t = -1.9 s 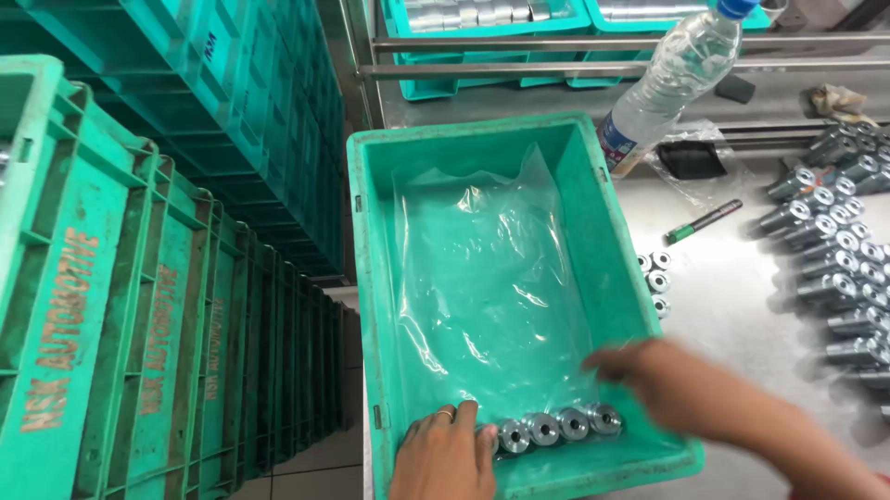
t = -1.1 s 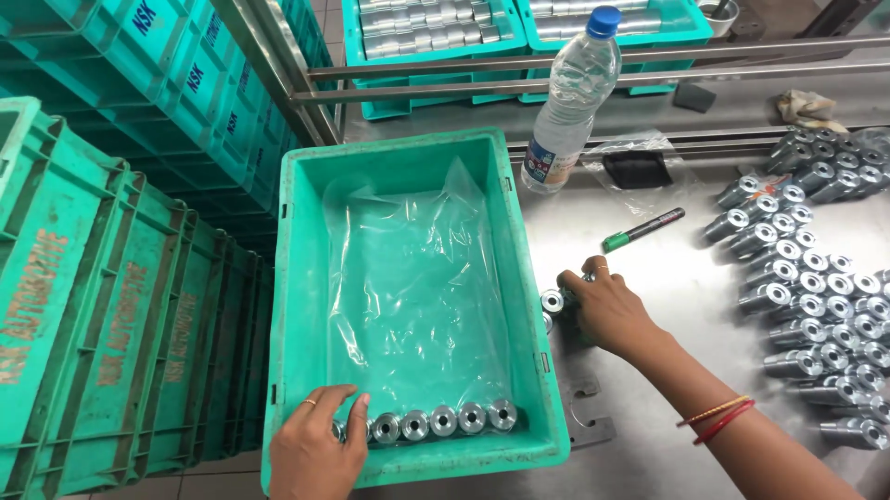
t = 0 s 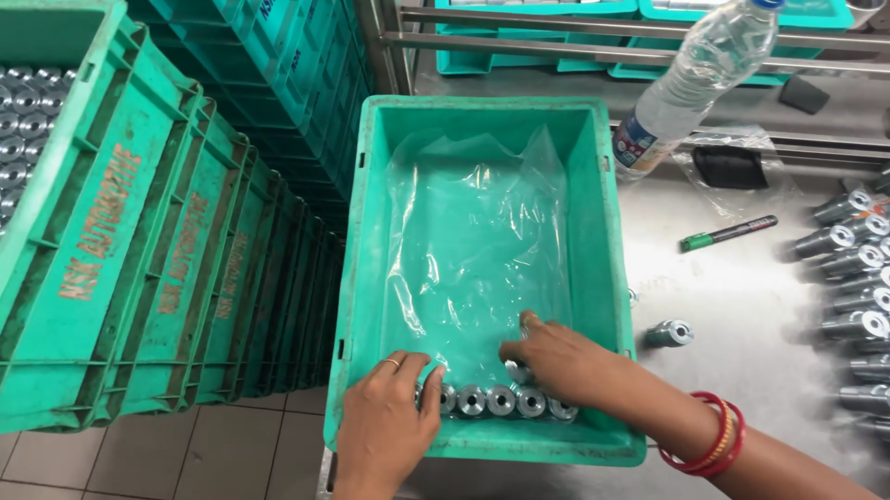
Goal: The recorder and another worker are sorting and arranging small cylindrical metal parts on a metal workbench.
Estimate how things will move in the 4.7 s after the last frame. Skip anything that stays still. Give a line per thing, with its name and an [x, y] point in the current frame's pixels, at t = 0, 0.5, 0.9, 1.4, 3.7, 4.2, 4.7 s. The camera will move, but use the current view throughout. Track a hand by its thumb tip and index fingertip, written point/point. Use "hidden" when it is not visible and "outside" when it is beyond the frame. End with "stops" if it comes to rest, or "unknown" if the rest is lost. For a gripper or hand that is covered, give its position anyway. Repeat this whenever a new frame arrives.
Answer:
right hand: [541, 369]/[507, 353] [541, 346]/[509, 318] [542, 371]/[507, 348] [554, 377]/[559, 373] outside [765, 476]/[776, 463] [682, 368]/[716, 304]

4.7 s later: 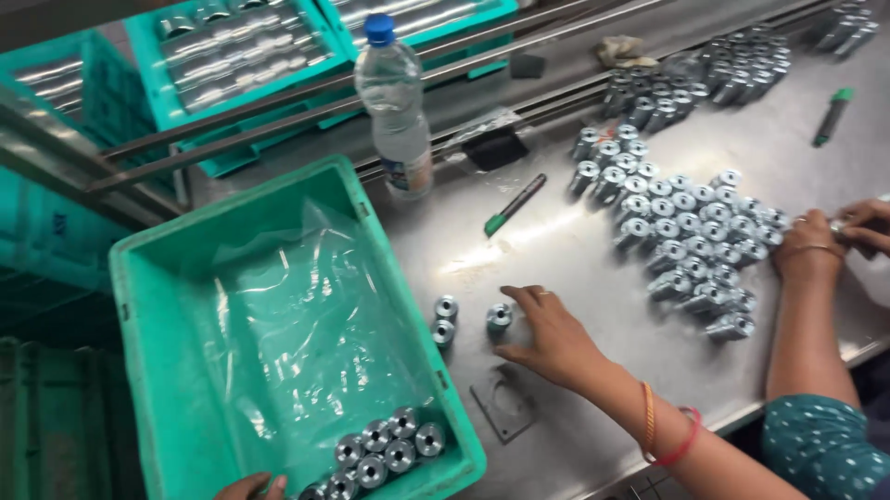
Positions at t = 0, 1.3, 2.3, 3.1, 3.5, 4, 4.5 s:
pair of metal cylinders: [473, 312] [427, 306] [305, 477] stops
shiny metal cylinder: [442, 333] [442, 333] [442, 333] [442, 333] [455, 343] [471, 284] [243, 477]
left hand: [280, 476]/[262, 470] outside/[251, 472] [306, 496]/[301, 463] outside/[269, 470] outside/[308, 463] [313, 499]/[323, 456] outside/[134, 479]
right hand: [503, 352]/[501, 285] [409, 320]/[404, 290] [410, 450]/[372, 436] [497, 347]/[487, 334] [450, 359]/[433, 327] [453, 295]/[464, 265] [258, 478]/[256, 470]

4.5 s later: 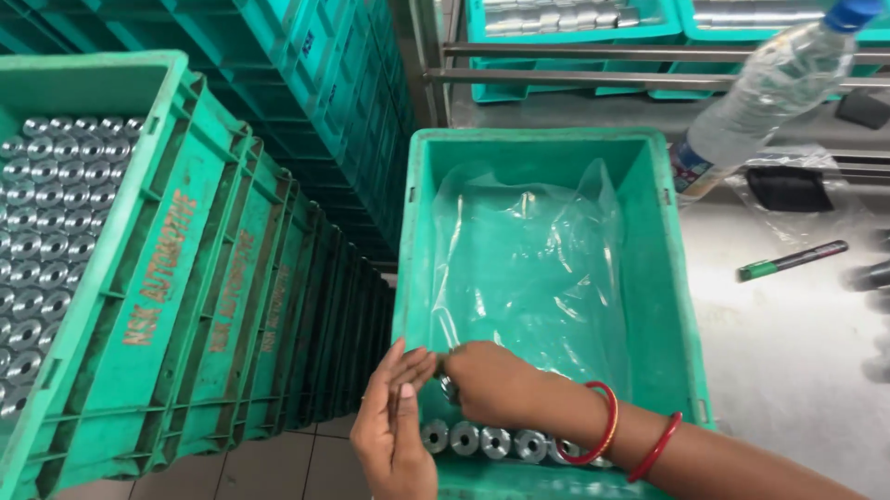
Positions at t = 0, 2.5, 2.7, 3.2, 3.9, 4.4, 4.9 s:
shiny metal cylinder: [448, 385] [433, 402] stops
shiny metal cylinder: hidden outside outside [813, 491] [841, 485] [821, 466] [861, 438]
flat U-slotted metal gauge: [734, 466] [734, 466] [738, 462] [746, 477] outside stops
left hand: [403, 385]/[402, 343] outside outside/[727, 478] [707, 498]/[716, 442] outside/[769, 478] [524, 417]/[478, 413] [530, 433]/[496, 416]
right hand: [466, 395]/[461, 385] outside outside [779, 491]/[795, 467] [809, 484]/[828, 457] [789, 461]/[812, 453] [812, 432]/[838, 419]

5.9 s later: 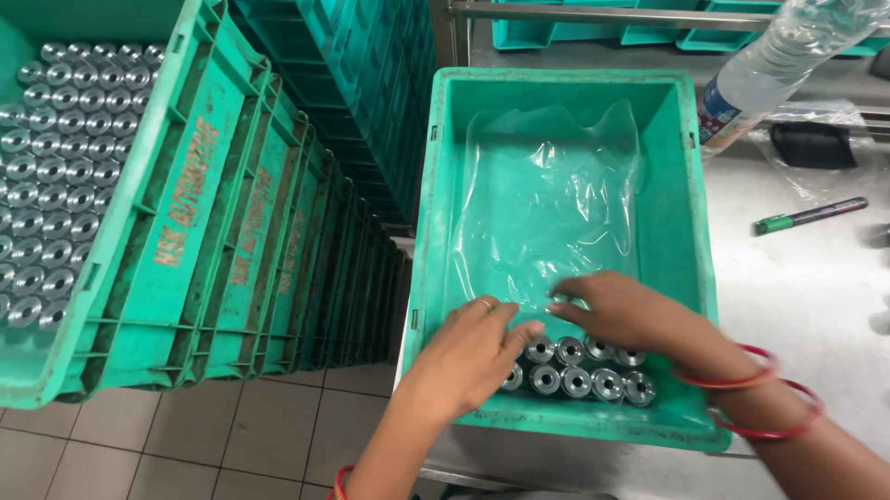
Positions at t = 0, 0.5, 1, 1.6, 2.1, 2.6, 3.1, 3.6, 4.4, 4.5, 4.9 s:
shiny metal cylinder: [495, 332] [477, 337] [460, 343] stops
shiny metal cylinder: outside outside outside [872, 436] [867, 406] [772, 280] stops
shiny metal cylinder: hidden hidden hidden outside outside outside outside [815, 403] [774, 297] stops
shiny metal cylinder: hidden hidden hidden hidden hidden hidden hidden outside outside outside [841, 403]
flat U-slotted metal gauge: [738, 436] [738, 436] [738, 436] [747, 414] [761, 417] [779, 397] [780, 402] [771, 401] [772, 401] [771, 399] [777, 403]
left hand: [527, 319]/[509, 308] [571, 351]/[550, 359] outside [740, 446]/[744, 375] [748, 448]/[758, 388] [772, 429]/[770, 369] [770, 435]/[772, 372] stops
right hand: [547, 322]/[545, 308] [584, 361]/[572, 327] outside [844, 437]/[869, 419] [838, 412]/[865, 379] outside outside [796, 409]/[811, 384] outside outside [821, 410]/[845, 388]

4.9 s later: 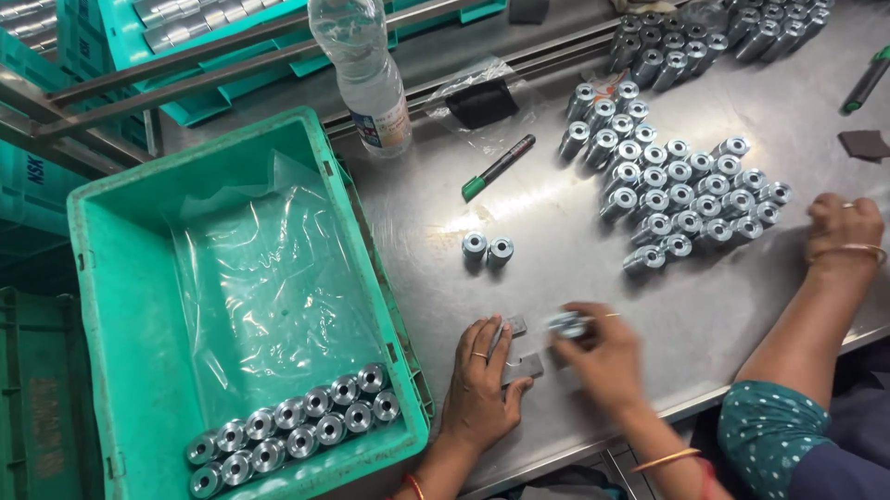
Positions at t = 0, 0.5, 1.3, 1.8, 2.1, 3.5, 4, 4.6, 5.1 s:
shiny metal cylinder: [565, 325] [482, 207] stops
shiny metal cylinder: [644, 261] [644, 261] [553, 292] [545, 279] [463, 223] stops
shiny metal cylinder: hidden hidden [661, 263] [661, 263] [659, 265] [484, 238] stops
shiny metal cylinder: hidden hidden [713, 263] [713, 263] [713, 263] [713, 263] [654, 280] [572, 290] [508, 232]
right hand: [559, 336]/[571, 307] [578, 298]/[599, 263] [539, 305]/[550, 279] [535, 291]/[547, 260] [621, 284]/[659, 256] outside/[858, 160] [626, 280]/[652, 267] [553, 295]/[571, 268] [545, 271]/[550, 238]

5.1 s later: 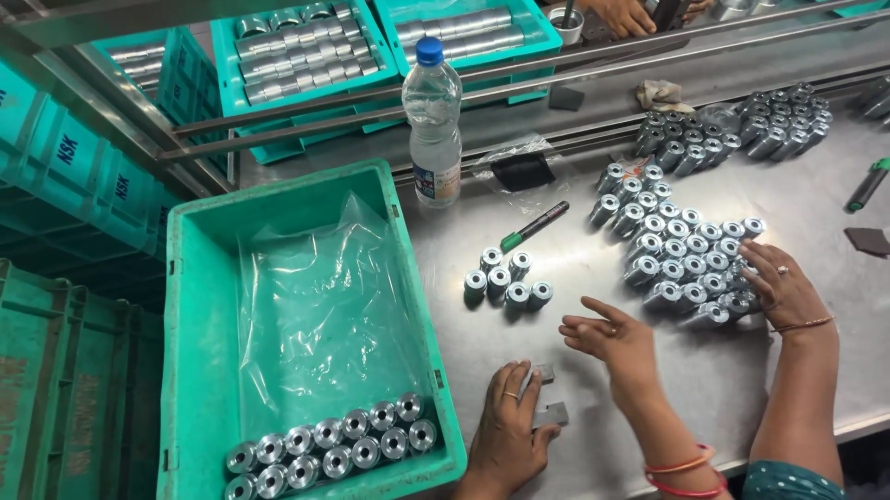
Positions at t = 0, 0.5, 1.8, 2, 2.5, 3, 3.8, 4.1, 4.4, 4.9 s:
right hand: [579, 328]/[583, 299] [633, 352]/[645, 348] [627, 437]/[631, 423] [629, 433]/[632, 422] [629, 432]/[628, 423] [628, 433]/[629, 423] [630, 436]/[632, 425] [628, 446]/[629, 436] [629, 448]/[628, 439] [619, 454]/[618, 437]

